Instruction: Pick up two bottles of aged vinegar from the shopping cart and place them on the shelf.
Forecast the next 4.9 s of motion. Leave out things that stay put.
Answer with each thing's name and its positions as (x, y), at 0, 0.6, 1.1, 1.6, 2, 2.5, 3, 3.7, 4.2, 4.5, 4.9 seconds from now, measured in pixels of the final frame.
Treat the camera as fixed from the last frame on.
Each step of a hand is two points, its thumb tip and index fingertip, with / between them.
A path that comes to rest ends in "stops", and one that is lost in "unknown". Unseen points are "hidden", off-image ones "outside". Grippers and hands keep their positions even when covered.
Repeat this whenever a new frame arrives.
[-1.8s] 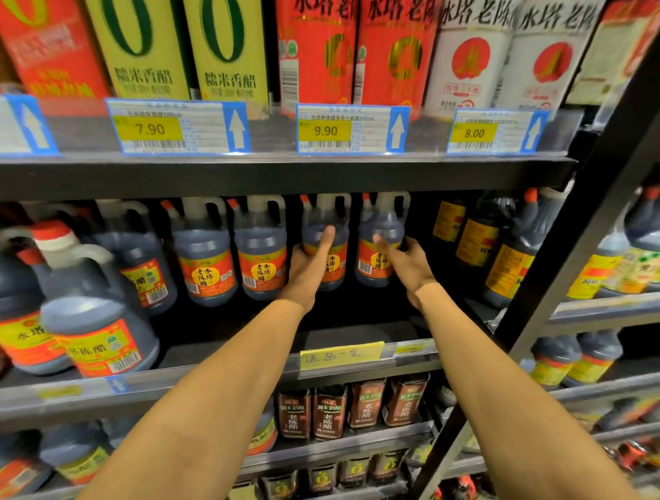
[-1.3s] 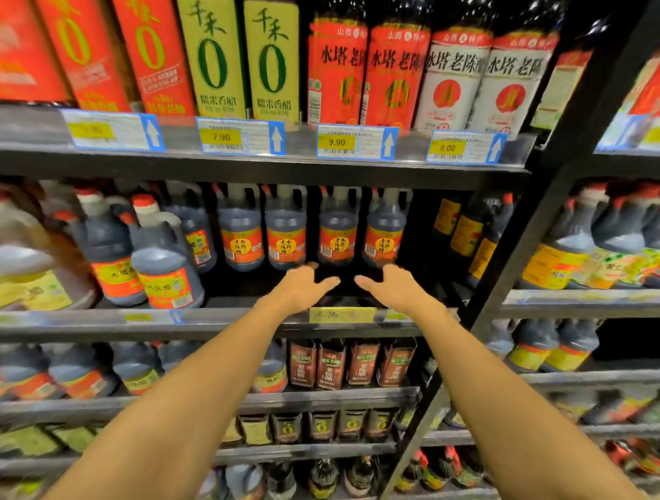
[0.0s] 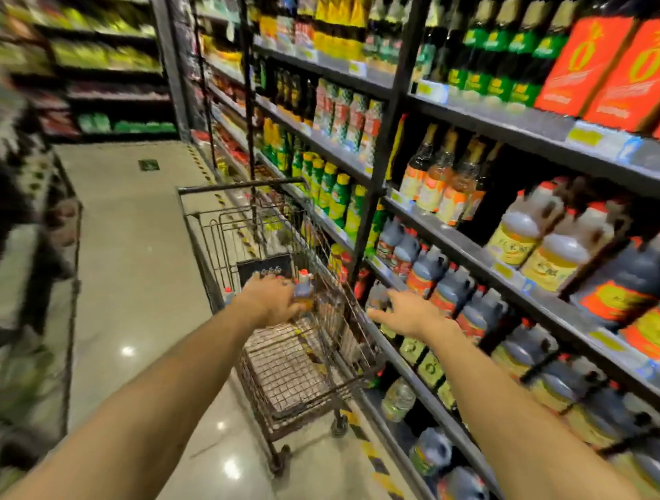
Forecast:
aged vinegar jug with orange label: (229, 299) (229, 299) (229, 299) (240, 304) (260, 316) (262, 319) (264, 324) (267, 324) (303, 262) (373, 262) (585, 349)
aged vinegar jug with orange label: (258, 305) (258, 305) (258, 305) (254, 308) (279, 325) (288, 327) (289, 331) (300, 329) (347, 278) (420, 298) (642, 441)
left hand: (307, 304)/(293, 287) (249, 277)/(237, 267) (241, 294)/(228, 285) (243, 300)/(237, 297) (263, 316)/(259, 313) (273, 324)/(260, 318) (274, 330)/(267, 324) (278, 315)/(257, 328) (319, 261)/(310, 263) (392, 257)/(378, 248) (635, 368)/(598, 338)
right hand: (365, 311)/(387, 300) (281, 274)/(287, 266) (255, 283)/(254, 275) (260, 299)/(257, 297) (279, 311)/(278, 308) (285, 326)/(287, 315) (284, 330)/(287, 323) (293, 325)/(297, 317) (336, 262)/(351, 258) (409, 279)/(422, 271) (650, 413)/outside

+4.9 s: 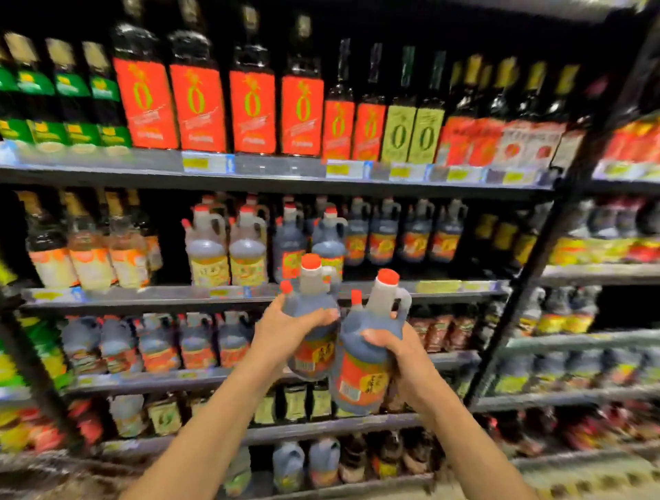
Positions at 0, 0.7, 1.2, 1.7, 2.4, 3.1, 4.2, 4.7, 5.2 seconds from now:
aged vinegar jug with orange label: (311, 320) (413, 251) (383, 242) (374, 245) stops
aged vinegar jug with orange label: (367, 345) (481, 257) (434, 241) (417, 240) (418, 247) (427, 239) hidden hidden hidden
left hand: (337, 310)/(312, 302) (433, 237)/(402, 236) (404, 229)/(370, 238) (393, 231)/(359, 238) (382, 234)/(357, 239) (387, 275)/(357, 261) outside outside outside
right hand: (361, 335)/(356, 314) (464, 244)/(459, 245) (418, 223)/(413, 233) (399, 232)/(405, 232) (402, 241)/(399, 245) (412, 267)/(416, 256) (72, 487)/(87, 429) outside outside

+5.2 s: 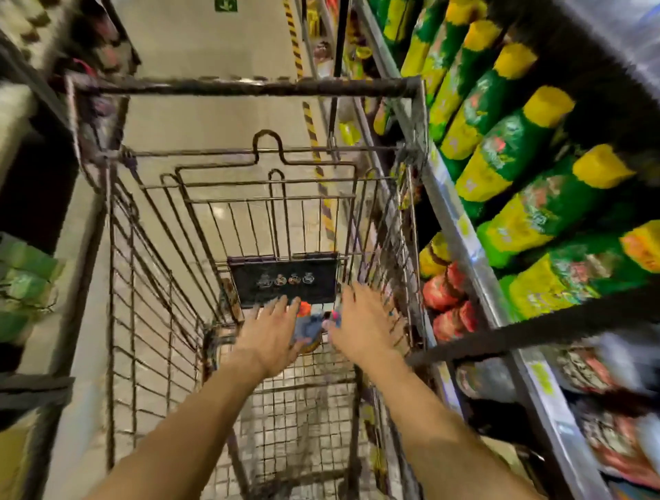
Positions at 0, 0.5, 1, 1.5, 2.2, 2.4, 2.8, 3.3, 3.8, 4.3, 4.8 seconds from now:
aged vinegar jug with orange label: (306, 326) (305, 326) (291, 376) (276, 403) (272, 393) (265, 405) (233, 442) hidden hidden hidden hidden
aged vinegar jug with orange label: (333, 323) (337, 331) (323, 382) (322, 401) (316, 404) (313, 399) (309, 420) hidden hidden hidden hidden
left hand: (306, 334)/(295, 293) (318, 329)/(304, 316) (298, 370)/(293, 363) (285, 422)/(271, 381) (287, 418)/(269, 383) (283, 414)/(267, 385) (256, 450)/(242, 408) unknown
right hand: (326, 317)/(346, 279) (344, 333)/(342, 315) (332, 382)/(326, 370) (313, 419)/(327, 381) (300, 437)/(318, 396) (290, 421)/(317, 384) (279, 449)/(307, 406) unknown

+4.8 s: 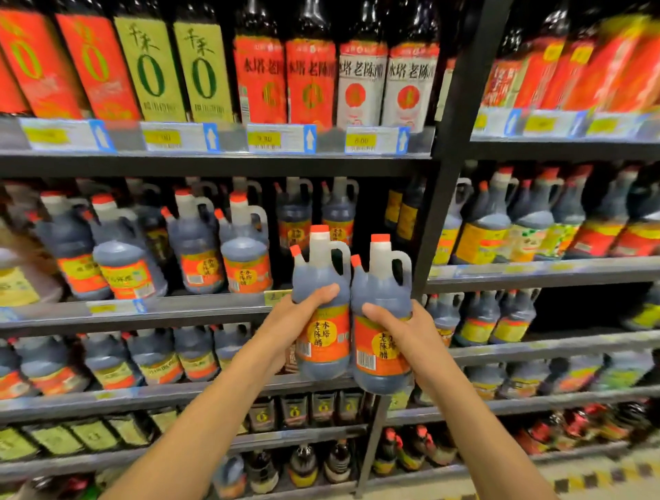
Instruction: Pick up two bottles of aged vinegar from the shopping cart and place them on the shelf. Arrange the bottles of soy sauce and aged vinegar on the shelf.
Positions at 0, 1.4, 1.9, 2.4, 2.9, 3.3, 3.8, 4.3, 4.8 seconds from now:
aged vinegar jug with orange label: (321, 307) (312, 230) (303, 231) (303, 229) (303, 239) stops
aged vinegar jug with orange label: (381, 318) (353, 240) (351, 243) stops
left hand: (337, 288)/(335, 289) (323, 221)/(304, 221) (324, 225)/(279, 232) (323, 241)/(286, 241) (319, 309)/(297, 280) (295, 372)/(281, 316) (302, 435)/(289, 350) (395, 441)/(374, 357) (642, 400)/(589, 329)
right hand: (360, 305)/(371, 291) (339, 240)/(359, 229) (335, 246)/(359, 235) (339, 258)/(363, 241) (345, 306)/(362, 275) (360, 358)/(384, 308) (390, 459)/(419, 366) (491, 460)/(510, 376) outside

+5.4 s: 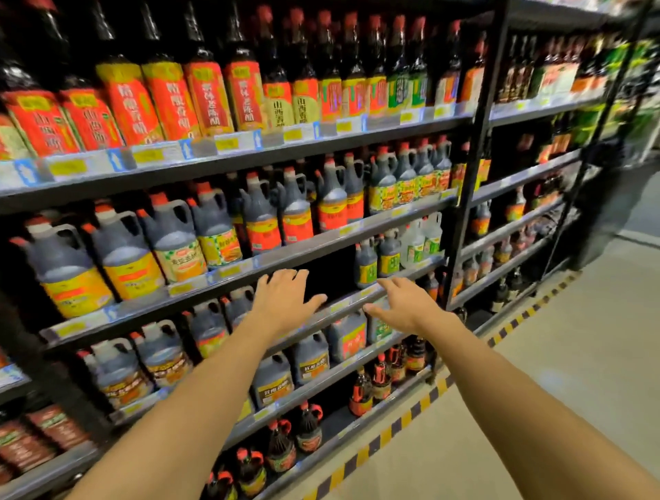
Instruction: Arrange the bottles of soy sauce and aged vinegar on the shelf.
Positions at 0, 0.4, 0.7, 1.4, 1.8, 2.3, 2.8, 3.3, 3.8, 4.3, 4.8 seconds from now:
left hand: (324, 293)/(305, 269) (345, 239)/(328, 222) (345, 228)/(327, 212) (348, 205)/(321, 209) (346, 205)/(321, 209) (346, 205)/(326, 210) (352, 205)/(323, 209) (349, 208)/(323, 209) (347, 208)/(321, 211) stops
right hand: (364, 305)/(379, 278) (367, 241)/(378, 227) (354, 214)/(367, 197) (345, 194)/(356, 188) (346, 197)/(354, 189) (355, 202)/(354, 197) (346, 206)/(358, 196) stops

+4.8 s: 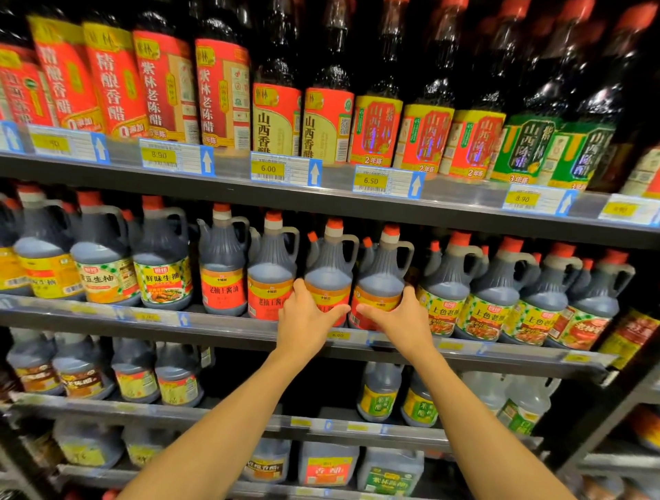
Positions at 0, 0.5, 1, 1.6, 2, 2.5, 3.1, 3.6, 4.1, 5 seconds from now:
left hand: (348, 304)/(309, 286) (310, 334)/(300, 303) (202, 348)/(204, 304) (165, 370)/(182, 309) (161, 362)/(179, 306) (164, 360)/(177, 305) (169, 351)/(180, 299) (222, 271)/(202, 256) (240, 272)/(206, 259) (232, 288)/(196, 269)
right hand: (359, 304)/(388, 292) (362, 307)/(389, 298) (348, 336)/(381, 332) (239, 280)/(295, 254) (236, 276)/(303, 258) (245, 281)/(303, 270) (247, 283)/(305, 268) (251, 290)/(306, 267) (257, 336)/(296, 295) (257, 347)/(288, 306)

